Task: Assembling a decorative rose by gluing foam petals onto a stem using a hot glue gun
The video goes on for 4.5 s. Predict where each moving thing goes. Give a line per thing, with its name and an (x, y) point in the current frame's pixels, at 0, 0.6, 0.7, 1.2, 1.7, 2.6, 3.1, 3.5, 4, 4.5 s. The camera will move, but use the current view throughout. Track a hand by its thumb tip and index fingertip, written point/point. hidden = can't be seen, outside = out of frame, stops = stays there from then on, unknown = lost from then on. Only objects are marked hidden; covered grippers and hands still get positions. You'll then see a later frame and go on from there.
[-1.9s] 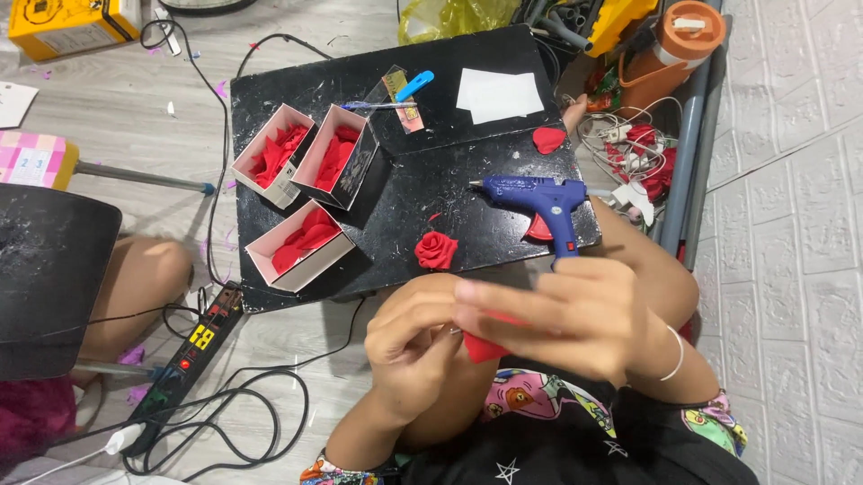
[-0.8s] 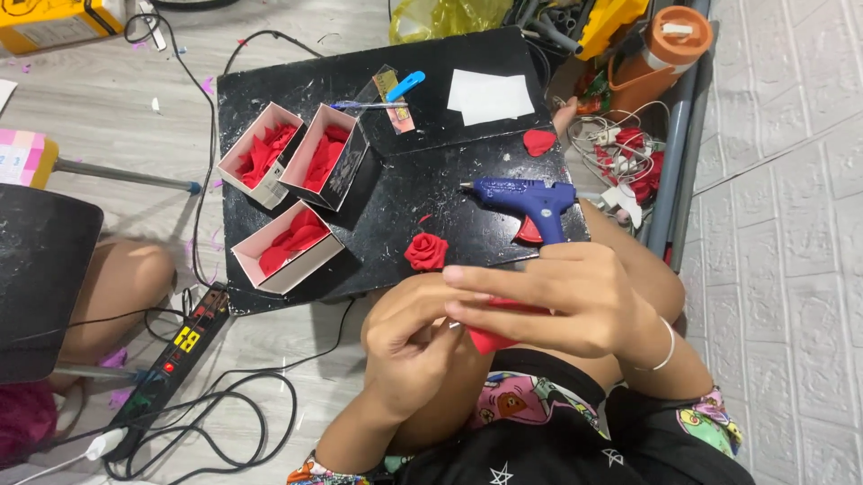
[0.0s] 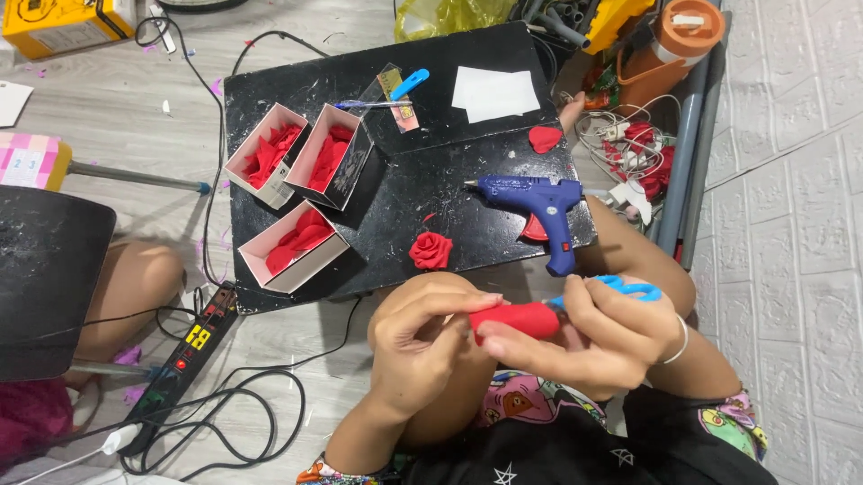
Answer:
red foam petal: (514, 322) (508, 324) (504, 320) (508, 317) (437, 322) (459, 332) (470, 342) (487, 339) (459, 329) (467, 315)
blue-handled scissors: (591, 296) (575, 297) (572, 293) (576, 294) (568, 307) (551, 333) (531, 308) (548, 314) (555, 323) (562, 333)
left hand: (473, 325)/(489, 304) (478, 313)/(483, 294) (477, 313)/(483, 298) (465, 312)/(482, 292) (426, 319)/(426, 288) (449, 329)/(461, 305) (464, 333)/(472, 312) (461, 337)/(486, 311) (455, 327)/(467, 304) (453, 321)/(468, 293)
right hand: (564, 291)/(499, 311) (509, 310)/(491, 288) (503, 309)/(484, 293) (562, 297)/(497, 334) (495, 324)/(482, 301) (521, 347)/(494, 365) (486, 340)/(454, 322) (533, 318)/(473, 346) (501, 335)/(472, 305) (514, 355)/(513, 349)

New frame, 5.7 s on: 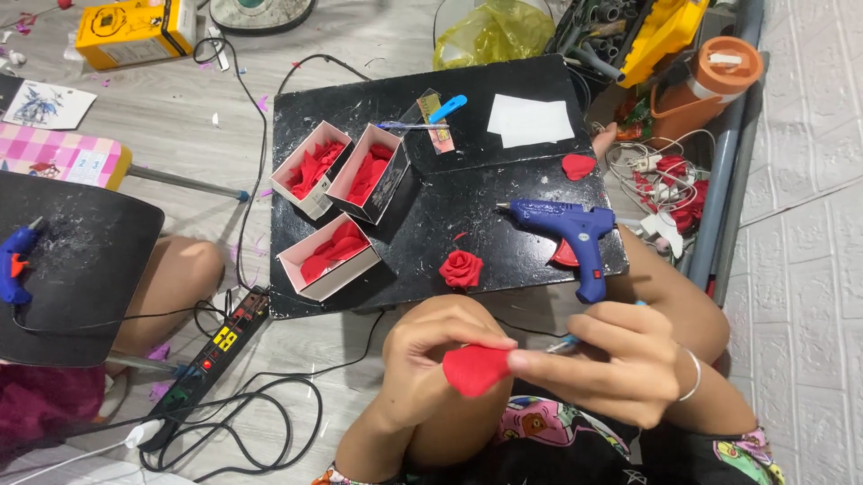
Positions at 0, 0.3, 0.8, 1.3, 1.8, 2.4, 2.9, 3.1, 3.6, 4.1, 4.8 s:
red foam petal: (476, 368) (449, 328) (495, 358) (493, 326) (427, 316) (460, 343) (480, 246) stops
blue-handled scissors: (573, 341) (567, 337) (556, 331) (585, 347) (498, 267) (503, 240) stops
left hand: (501, 368)/(508, 349) (463, 333)/(474, 307) (485, 349)/(485, 334) (474, 332)/(486, 304) (436, 309)/(449, 291) (453, 343)/(451, 320) (467, 280)/(464, 253) (463, 270)/(456, 239) (466, 264)/(456, 246) (466, 262)/(460, 234) (464, 266)/(455, 244)
right hand: (529, 350)/(523, 356) (545, 354)/(548, 331) (510, 346)/(480, 340) (580, 350)/(524, 366) (495, 272)/(491, 252) (482, 361)/(479, 321) (490, 275)/(493, 247) (484, 266)/(487, 238) (491, 258)/(510, 248) (491, 261)/(506, 233) (486, 254)/(505, 235)

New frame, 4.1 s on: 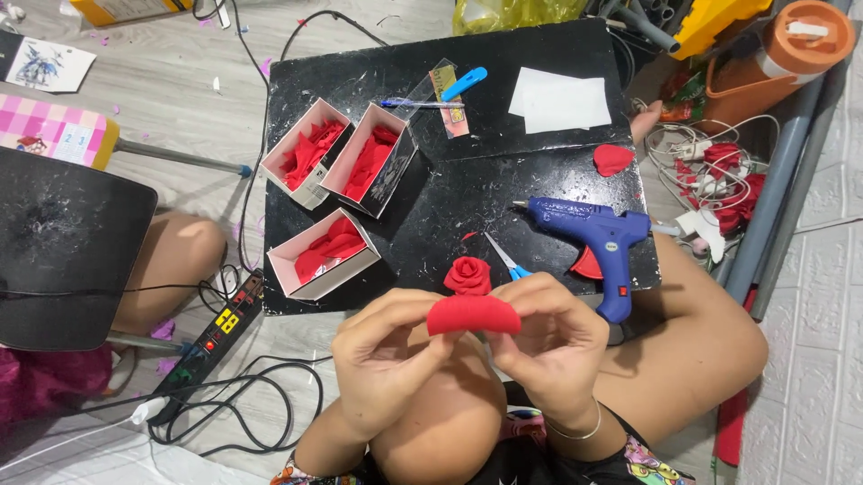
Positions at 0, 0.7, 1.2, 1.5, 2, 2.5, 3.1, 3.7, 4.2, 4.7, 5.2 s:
red foam petal: (473, 317) (476, 314) (489, 329) (491, 317) (487, 319) (490, 331) (388, 338) (374, 293) (403, 342) (582, 349) (556, 323)
red foam rose on a stem: (467, 276) (467, 276) (467, 276) (467, 276) (467, 276) (467, 276) (465, 272) (507, 263) (594, 283) (692, 284) (666, 296)
left hand: (454, 343)/(448, 312) (453, 344)/(442, 321) (461, 353)/(456, 335) (469, 350)/(460, 325) (456, 347)/(449, 307) (448, 336)/(448, 312) (410, 318)/(417, 307) (355, 317)/(355, 307) (373, 380)/(353, 377) (521, 391)/(515, 387) (504, 363)/(491, 352)
right hand: (486, 342)/(507, 313) (480, 333)/(504, 318) (495, 346)/(522, 341) (499, 343)/(526, 332) (488, 344)/(525, 329) (486, 355)/(520, 331) (501, 357)/(506, 341) (487, 342)/(477, 339) (511, 384)/(496, 374) (550, 439)/(546, 444) (542, 446)/(530, 430)

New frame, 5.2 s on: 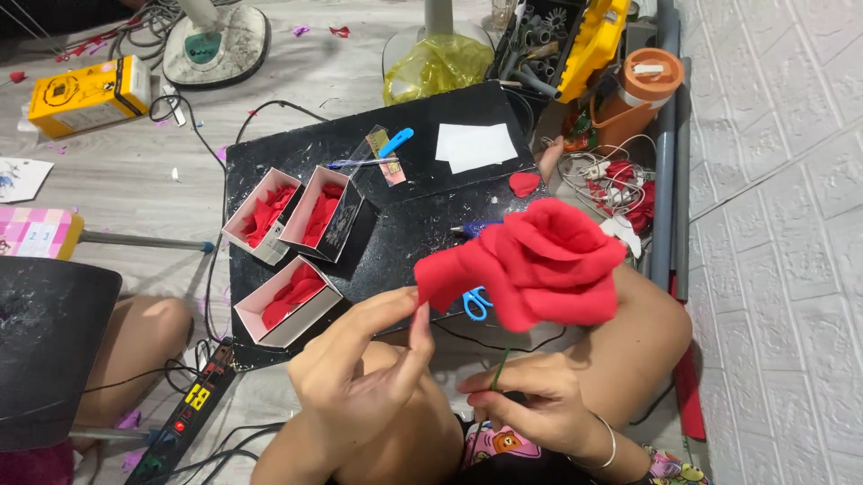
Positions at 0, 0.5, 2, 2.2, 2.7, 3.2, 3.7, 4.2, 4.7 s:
red foam petal: (450, 275) (446, 270) (472, 266) (454, 266) (456, 259) (463, 265) (363, 260) (365, 270) (370, 263)
red foam rose on a stem: (553, 264) (540, 281) (565, 278) (542, 265) (536, 242) (549, 214) (553, 219) (518, 280) (526, 298)
left hand: (421, 317)/(403, 301) (442, 323)/(426, 301) (471, 317)/(479, 283) (476, 318)/(472, 258) (486, 320)/(460, 266) (458, 311)/(435, 278) (345, 292)/(327, 265) (350, 300)/(329, 283) (353, 294)/(332, 278)
right hand: (478, 402)/(466, 390) (472, 388)/(464, 370) (488, 376)/(485, 355) (487, 374)/(482, 357) (488, 384)/(483, 370) (501, 405)/(495, 395) (501, 378)/(492, 377) (493, 341)/(477, 332) (481, 347)/(471, 331)

